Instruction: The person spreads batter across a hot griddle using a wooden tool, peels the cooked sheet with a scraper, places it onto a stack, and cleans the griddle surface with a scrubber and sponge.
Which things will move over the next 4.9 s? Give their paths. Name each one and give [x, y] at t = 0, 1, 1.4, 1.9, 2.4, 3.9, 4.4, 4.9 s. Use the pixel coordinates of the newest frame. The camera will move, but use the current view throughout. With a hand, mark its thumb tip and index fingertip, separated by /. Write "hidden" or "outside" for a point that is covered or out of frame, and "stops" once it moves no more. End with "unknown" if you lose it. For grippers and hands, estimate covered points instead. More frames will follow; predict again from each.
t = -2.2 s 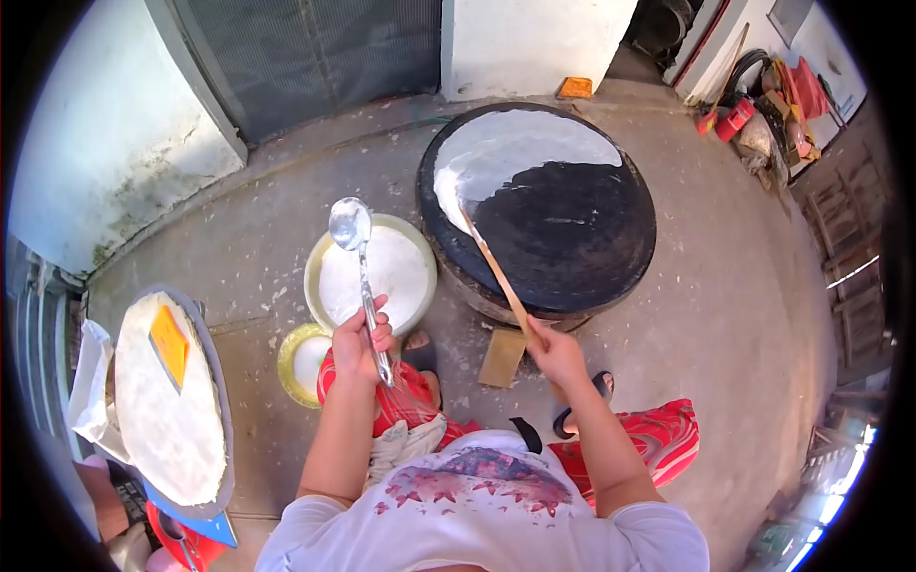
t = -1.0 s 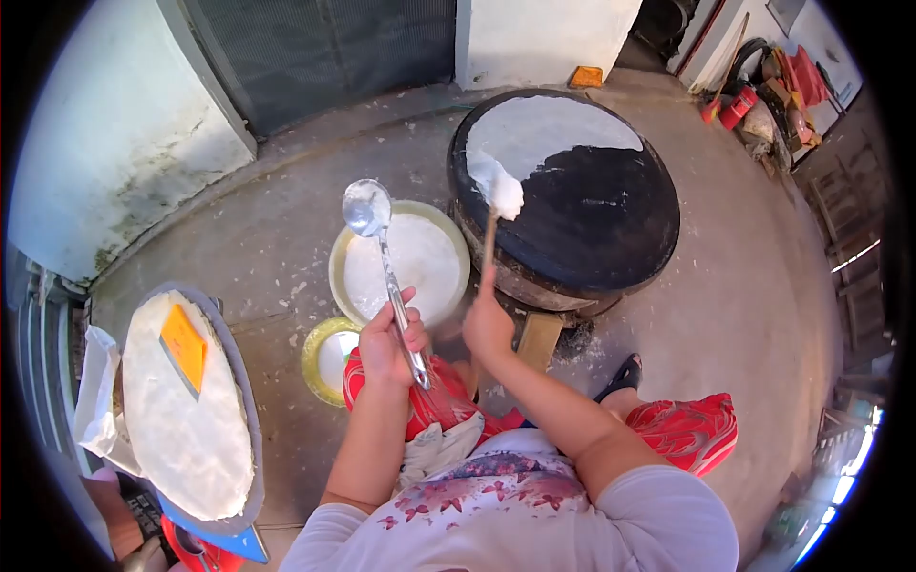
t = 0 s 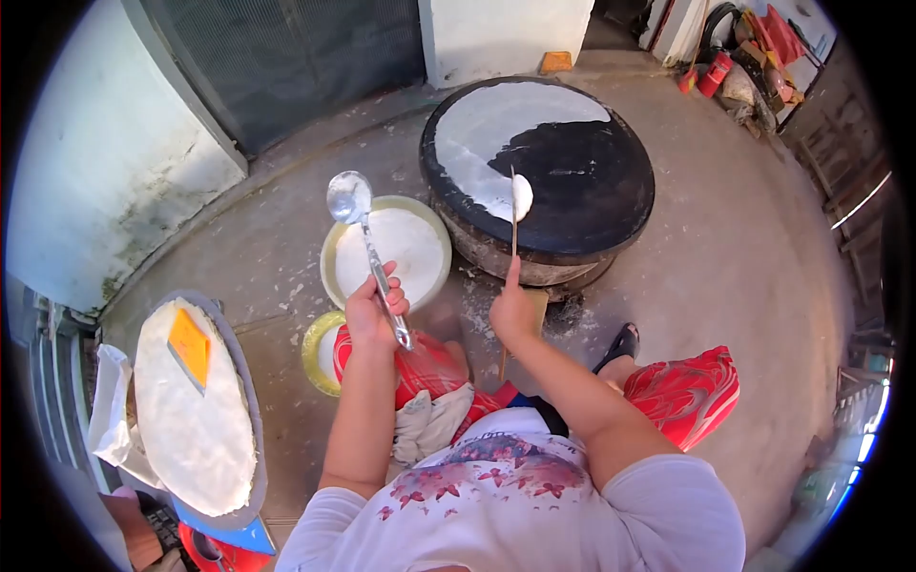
metal ladle: [368, 243] [399, 236] [414, 230] [429, 222] [436, 221] [444, 200] [435, 207] [421, 219]
long wooden spreader: [514, 243] [548, 245] [547, 263] [622, 234] [650, 222] [625, 127] [622, 161] [641, 175]
left hand: [372, 275]/[391, 264] [396, 264]/[416, 255] [412, 257]/[433, 248] [426, 254]/[444, 246] [433, 249]/[448, 243] [440, 233]/[455, 225] [431, 241]/[448, 234] [418, 252]/[437, 244]
right hand: [502, 297]/[522, 257] [562, 310]/[564, 270] [576, 307]/[578, 279] [644, 285]/[640, 261] [667, 256]/[663, 240] [638, 151]/[632, 143] [636, 182]/[630, 176] [640, 200]/[636, 195]

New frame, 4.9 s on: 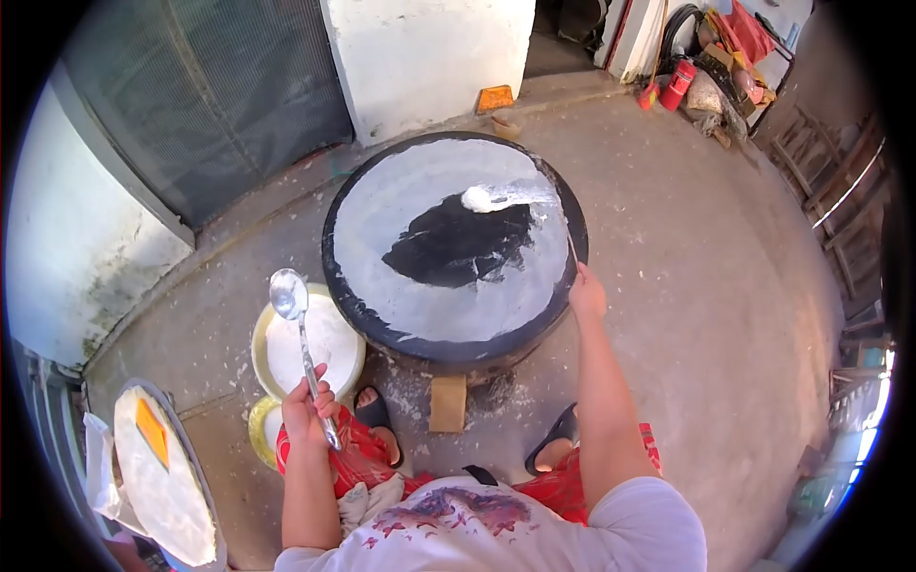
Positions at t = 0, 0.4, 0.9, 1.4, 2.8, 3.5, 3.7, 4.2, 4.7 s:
long wooden spreader: [571, 243] [494, 237] [458, 261] [464, 279] [464, 303] [547, 273] [572, 280] [523, 315] [478, 316]
right hand: [569, 275]/[566, 267] [507, 258]/[504, 249] [493, 286]/[486, 275] [505, 306]/[497, 295] [489, 357]/[490, 330] [567, 302]/[562, 292] [581, 312]/[579, 302] [527, 331]/[525, 321] [492, 347]/[488, 324]

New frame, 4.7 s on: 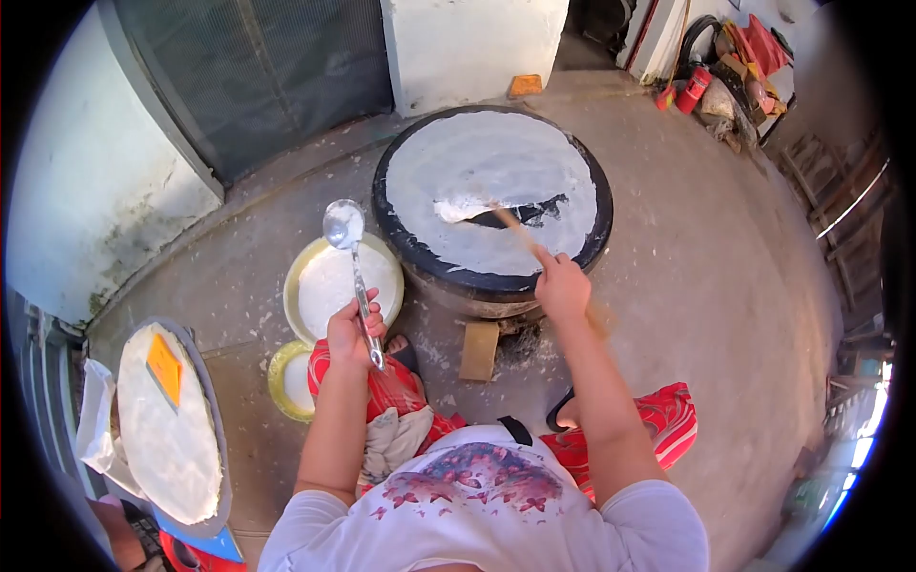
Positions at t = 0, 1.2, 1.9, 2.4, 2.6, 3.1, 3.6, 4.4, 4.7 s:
metal ladle: [356, 272] [355, 274] [385, 265] [410, 257] [428, 265] [448, 248] [436, 246] [337, 315] [337, 315]
long wooden spreader: [530, 242] [566, 249] [597, 265] [542, 289] [534, 287] [524, 287] [535, 285] [498, 291] [515, 270]
right hand: [541, 270]/[537, 250] [576, 303]/[580, 276] [610, 301]/[606, 291] [555, 322]/[553, 309] [552, 316]/[549, 302] [530, 321]/[530, 307] [542, 296]/[541, 282] [512, 340]/[518, 298] [528, 306]/[527, 285]

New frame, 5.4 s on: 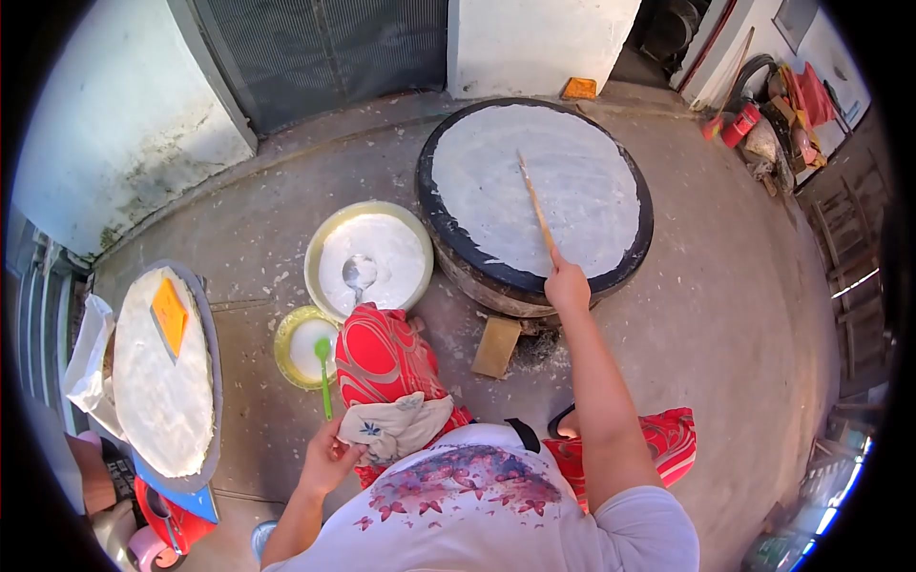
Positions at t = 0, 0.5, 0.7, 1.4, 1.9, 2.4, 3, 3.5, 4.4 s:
long wooden spreader: [542, 223] [569, 247] [494, 274] [592, 324] [593, 305] [631, 284] [623, 259] [551, 256] [348, 316]
green plastic spoon: [323, 372] [323, 372] [323, 372] [323, 372] [323, 372] [323, 372] [323, 372] [323, 372] [305, 353]
left hand: [366, 453]/[355, 420] [366, 467]/[375, 446] [360, 450]/[366, 427] [403, 441]/[381, 383] unknown
right hand: [555, 265]/[554, 247] [572, 279]/[571, 261] [537, 316]/[527, 302] [590, 364]/[590, 350] [588, 364]/[595, 345] [630, 316]/[634, 303] [630, 292]/[628, 277] [565, 314]/[572, 287] [366, 309]/[359, 300]

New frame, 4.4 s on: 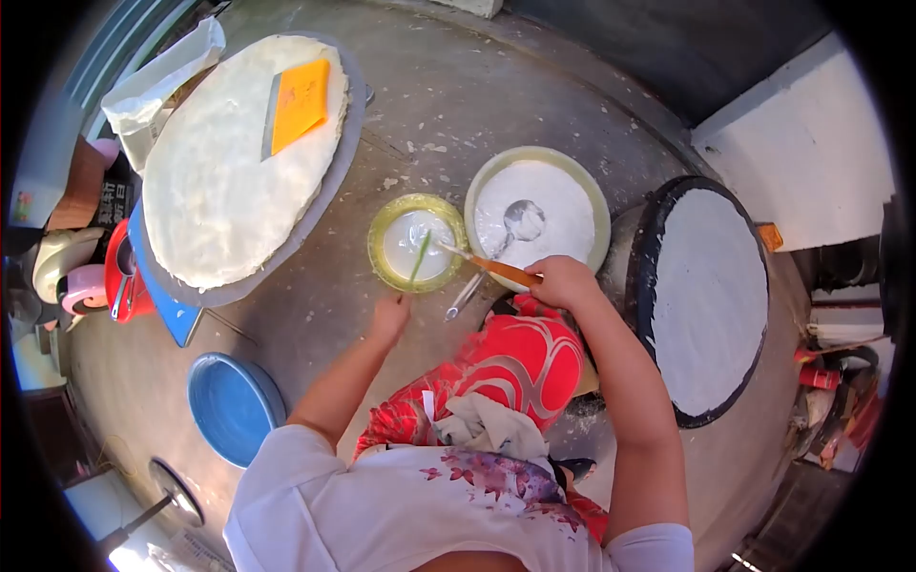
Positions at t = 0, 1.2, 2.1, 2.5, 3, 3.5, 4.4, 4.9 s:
long wooden spreader: [501, 269] [576, 241] stops
orange scraper with metal blade: [296, 106] [296, 106] [305, 92] [438, 82] [686, 402] [729, 425] [778, 287] [710, 174]
left hand: [408, 296]/[408, 307] [410, 291]/[391, 278] [311, 121]/[300, 125] [374, 102]/[375, 98] [643, 417]/[691, 402] [593, 383]/[613, 346] [668, 338]/[662, 304] [666, 336]/[648, 305]
right hand: [535, 289]/[530, 270] [585, 308]/[587, 290] [556, 395]/[557, 384] [598, 378]/[614, 367] [673, 423]/[686, 411] [728, 431]/[743, 439] [782, 300]/[795, 289] [720, 174]/[718, 149]

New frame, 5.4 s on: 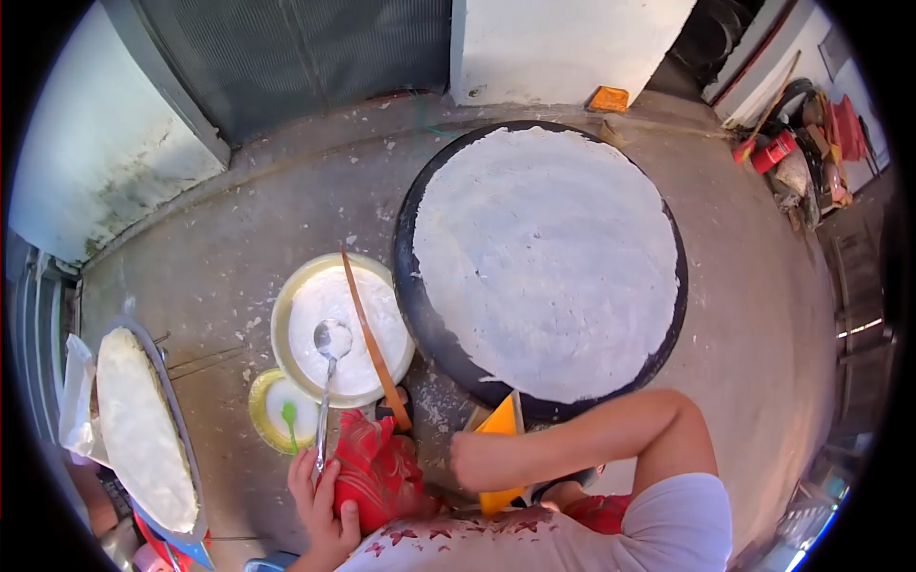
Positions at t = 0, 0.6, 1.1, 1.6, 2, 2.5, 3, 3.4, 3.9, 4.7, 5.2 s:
orange scraper with metal blade: [499, 443] [696, 353] [521, 470] [539, 447] [529, 438] [504, 406] [536, 356] [529, 328] [606, 311] [549, 475] [548, 486]
large thin white crepe: [544, 263] [544, 263] [544, 263] [544, 263] [553, 260] [556, 252] [562, 240] [570, 229] [591, 229] [552, 254] [561, 248]
left hand: [352, 500]/[336, 468] [340, 512]/[334, 485] [374, 515]/[367, 488] [446, 432]/[461, 410] [489, 360]/[497, 350] [532, 314]/[530, 310] [555, 277]/[557, 274] [580, 243]/[579, 236] [584, 291]/[598, 288] [460, 254]/[453, 263] [467, 271]/[469, 270]
right hand: [483, 479]/[487, 473] [700, 356]/[714, 351] [541, 476]/[561, 459] [564, 467]/[557, 459] [554, 460]/[549, 447] [525, 433]/[523, 413] [560, 382]/[557, 367] [555, 351]/[547, 339] [624, 341]/[624, 327] [582, 497]/[583, 483] [582, 505]/[580, 489]

